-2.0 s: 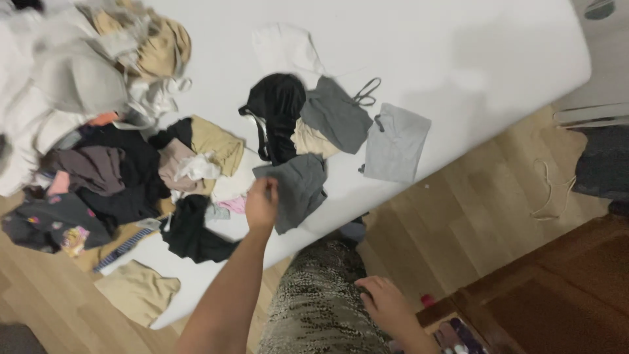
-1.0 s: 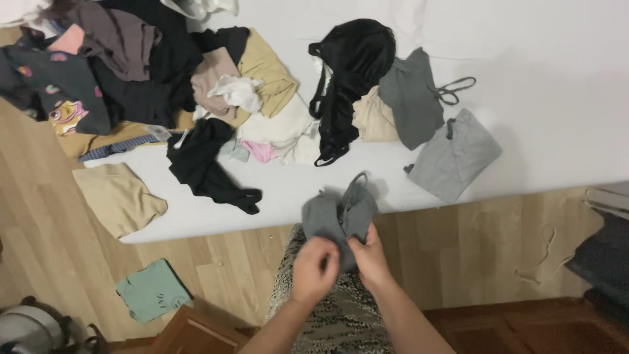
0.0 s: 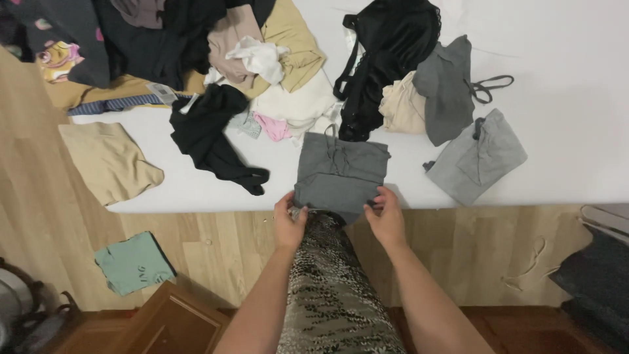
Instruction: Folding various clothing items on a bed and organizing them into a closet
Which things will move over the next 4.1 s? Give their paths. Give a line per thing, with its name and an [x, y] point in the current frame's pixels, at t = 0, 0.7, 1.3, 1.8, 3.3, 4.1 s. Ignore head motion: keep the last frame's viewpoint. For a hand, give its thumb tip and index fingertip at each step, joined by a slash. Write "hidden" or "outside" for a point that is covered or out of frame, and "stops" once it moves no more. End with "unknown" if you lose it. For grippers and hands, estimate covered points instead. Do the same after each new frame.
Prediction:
dark gray bralette: [340, 179] [341, 189] [340, 203] [343, 173] [376, 166] [376, 166]
dark gray strappy crop top: [446, 90] [446, 90] [446, 90] [446, 90] [336, 184] [340, 199]
left hand: [304, 208]/[291, 193] [298, 211]/[292, 211] [298, 213]/[298, 212] [305, 169]/[296, 162] [305, 203]/[298, 191] [302, 241]/[317, 231]
right hand: [365, 210]/[379, 191] [375, 221]/[383, 216] [371, 242]/[370, 225] [379, 174]/[381, 171] [377, 216]/[380, 202] [383, 220]/[382, 207]

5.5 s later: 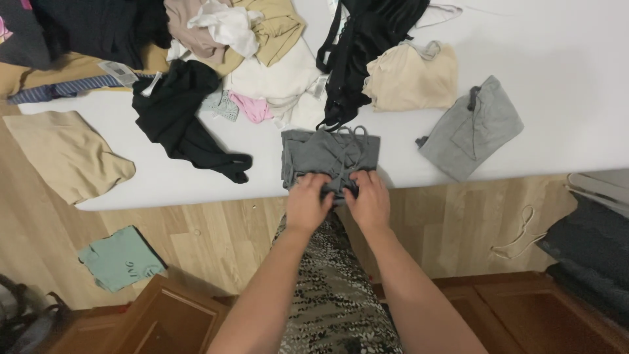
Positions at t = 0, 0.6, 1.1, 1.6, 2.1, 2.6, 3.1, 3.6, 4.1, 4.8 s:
dark gray strappy crop top: [329, 167] [321, 190] [320, 198] [349, 182] [330, 198] [334, 184] [441, 179] outside [593, 104] [593, 104]
light gray garment with dark trim: [472, 129] [472, 129] [472, 129] [472, 129] [472, 129] [472, 129] [472, 129] [472, 129] [489, 123] [500, 115]
left hand: [330, 196]/[330, 181] [304, 222]/[305, 231] [289, 226]/[283, 238] [328, 217]/[315, 193] [275, 172]/[287, 179] [288, 198]/[302, 199] [313, 200]/[324, 201] [306, 206]/[312, 206] [317, 205]/[324, 206] [324, 205]/[331, 207]
right hand: [346, 191]/[354, 179] [346, 194]/[347, 191] [352, 204]/[354, 180] [379, 188]/[374, 161] [363, 216]/[364, 190] [375, 196]/[376, 189] [506, 189]/[525, 164] outside [469, 156]/[498, 134] [479, 101]/[490, 87]

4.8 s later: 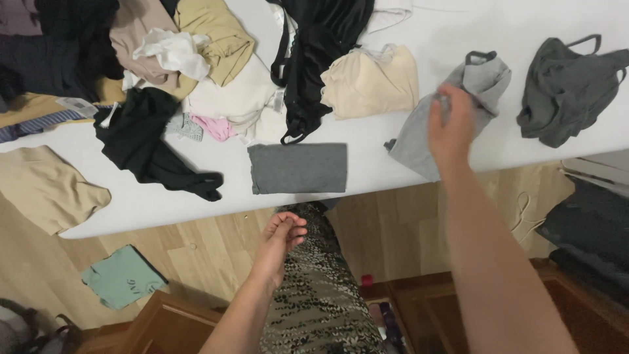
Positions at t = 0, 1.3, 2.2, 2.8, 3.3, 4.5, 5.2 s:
cream bralette: [371, 83] [304, 155] [304, 170] [292, 165] [285, 168] stops
white bralette: [239, 98] [239, 98] [239, 98] [239, 98] [239, 98] [240, 115] [310, 177]
left hand: [290, 220]/[297, 221] [278, 193]/[275, 184] [270, 170]/[266, 163] [267, 166]/[260, 171] [268, 169]/[254, 148] [265, 180]/[262, 180] [278, 211]/[280, 196]
right hand: [437, 102]/[447, 87] [355, 186]/[368, 187] [351, 172]/[355, 169] [340, 172]/[344, 171] [321, 173]/[324, 148] [324, 188]/[323, 161] [323, 217]/[309, 212]

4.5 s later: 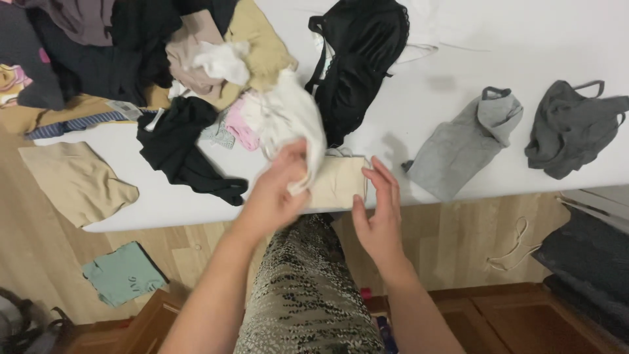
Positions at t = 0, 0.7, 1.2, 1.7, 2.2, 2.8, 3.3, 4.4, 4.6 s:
light gray garment with dark trim: [465, 145] [465, 145] [465, 145] [465, 145] [465, 145] [465, 145] [465, 145] [460, 149] [450, 147]
white bralette: [289, 126] [338, 186] [323, 178] [326, 180] [324, 178] stops
left hand: [311, 186]/[309, 187] [308, 216]/[313, 202] [268, 214]/[279, 202] [290, 188]/[280, 178] [281, 177]/[278, 174] [312, 183]/[303, 161] [283, 182]/[277, 164] [229, 193]/[232, 183] [174, 164]/[156, 146]
right hand: [357, 198]/[360, 173] [352, 225]/[340, 219] [393, 228]/[375, 221] [373, 191]/[373, 188] [365, 188]/[363, 195] [330, 191]/[333, 166] [398, 179]/[416, 154] [443, 192]/[453, 185] [419, 188]/[439, 166]

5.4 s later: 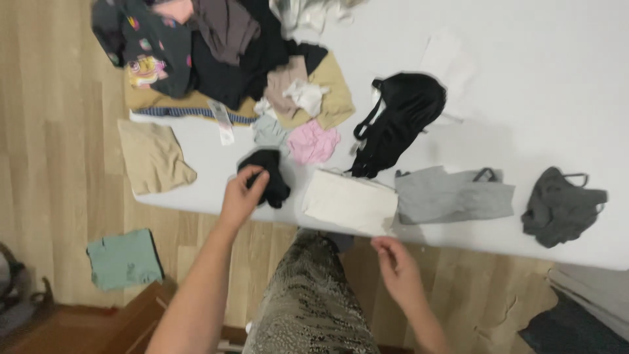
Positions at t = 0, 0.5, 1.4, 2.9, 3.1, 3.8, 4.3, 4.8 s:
black stretchy top: [265, 177] [337, 280] [451, 301] [400, 206] [387, 227] [366, 272] [374, 274] [403, 279]
left hand: [266, 177]/[266, 176] [332, 343]/[335, 326] [309, 276]/[306, 282] [266, 196]/[289, 177] [259, 192]/[279, 174] outside [385, 332]/[428, 353] outside/[459, 327]
right hand: [380, 252]/[373, 243] [342, 338]/[353, 319] outside/[607, 353] [576, 338]/[573, 324] [555, 325]/[547, 311] [421, 347]/[426, 306] [433, 320]/[433, 303] [465, 322]/[461, 318]

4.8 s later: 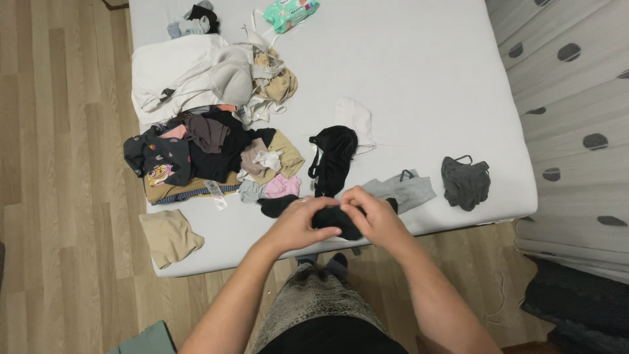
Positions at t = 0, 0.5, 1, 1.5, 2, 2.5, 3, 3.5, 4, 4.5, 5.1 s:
black stretchy top: [334, 218] [326, 223] [346, 209] [346, 216] [331, 216] [327, 216] [347, 213] [329, 210] [338, 217] [322, 233] [310, 147]
left hand: [337, 230]/[340, 206] [310, 206]/[319, 200] [330, 218]/[336, 203] [348, 216]/[346, 202] [326, 200]/[329, 193] [311, 211]/[316, 197] [317, 210]/[324, 211] [304, 193]/[313, 197] [349, 240]/[352, 248] [301, 266]/[288, 261] [231, 186]/[240, 164]
right hand: [344, 207]/[342, 205] [348, 229]/[345, 221] [352, 187]/[340, 189] [356, 183]/[345, 179] [341, 207]/[336, 207] [342, 203]/[335, 209] [383, 177]/[379, 180] [363, 199]/[346, 207] [354, 196]/[347, 196] [360, 218]/[345, 226] [410, 178]/[404, 162]

